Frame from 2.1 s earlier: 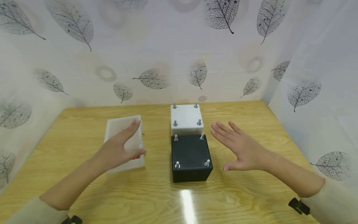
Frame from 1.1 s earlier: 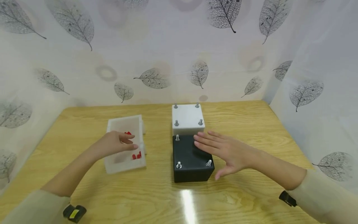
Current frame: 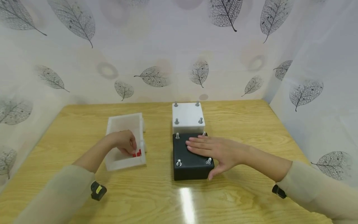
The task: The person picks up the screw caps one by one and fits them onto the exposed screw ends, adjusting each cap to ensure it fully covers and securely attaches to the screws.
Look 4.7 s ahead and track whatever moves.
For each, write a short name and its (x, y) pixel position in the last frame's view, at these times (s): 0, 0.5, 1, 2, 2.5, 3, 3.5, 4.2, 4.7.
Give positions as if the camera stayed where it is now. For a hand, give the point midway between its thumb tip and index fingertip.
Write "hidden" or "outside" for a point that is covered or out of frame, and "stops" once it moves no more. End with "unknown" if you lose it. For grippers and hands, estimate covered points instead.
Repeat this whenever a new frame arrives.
left hand: (133, 152) (133, 154) (135, 150) (137, 149) (138, 147) (138, 144) (138, 138) (137, 133) (142, 133)

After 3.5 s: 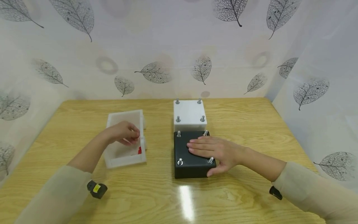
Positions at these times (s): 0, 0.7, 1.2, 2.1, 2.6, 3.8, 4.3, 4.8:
red screw cap: hidden hidden hidden (158, 128) hidden (198, 128) (205, 130) (206, 131)
left hand: (139, 136) (137, 130) (142, 130) (159, 127) (172, 123) (200, 127) (207, 129) (208, 129)

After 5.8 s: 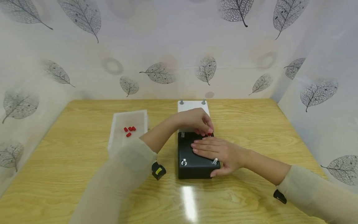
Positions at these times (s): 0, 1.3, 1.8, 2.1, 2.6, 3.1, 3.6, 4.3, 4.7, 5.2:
left hand: (211, 133) (201, 123) (193, 121) (188, 121) (181, 121) (174, 121) (165, 121) (148, 122) (141, 121) (137, 125)

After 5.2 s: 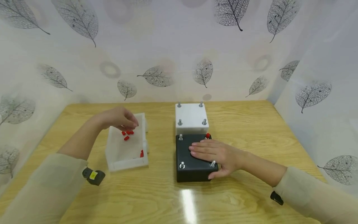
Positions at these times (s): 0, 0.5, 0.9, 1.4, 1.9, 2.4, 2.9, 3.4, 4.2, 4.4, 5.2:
red screw cap: (142, 152) (142, 152) (142, 152) (142, 152) (142, 153) hidden hidden hidden (133, 149) (133, 147) (137, 144)
left hand: (135, 128) (136, 134) (137, 140) (139, 148) (140, 151) (140, 153) (137, 150) (138, 150) (133, 149) (131, 148) (135, 145)

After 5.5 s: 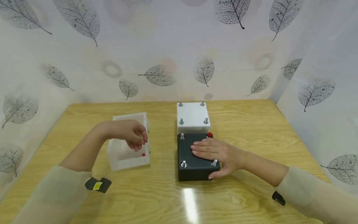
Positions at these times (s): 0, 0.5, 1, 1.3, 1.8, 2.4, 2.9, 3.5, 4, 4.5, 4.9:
red screw cap: (144, 143) hidden hidden hidden hidden hidden hidden (215, 159) hidden hidden hidden
left hand: (142, 143) (153, 143) (166, 142) (171, 144) (180, 148) (193, 155) (205, 158) (214, 159) (216, 160) stops

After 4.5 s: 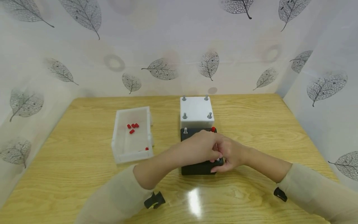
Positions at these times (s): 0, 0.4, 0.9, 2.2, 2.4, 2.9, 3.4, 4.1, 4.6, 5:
left hand: (219, 156) (220, 157) (214, 153) (179, 130) (172, 131) (159, 131) (147, 131) (144, 139) (145, 146) (146, 149)
right hand: (212, 166) (210, 163) (207, 163) (202, 160) stops

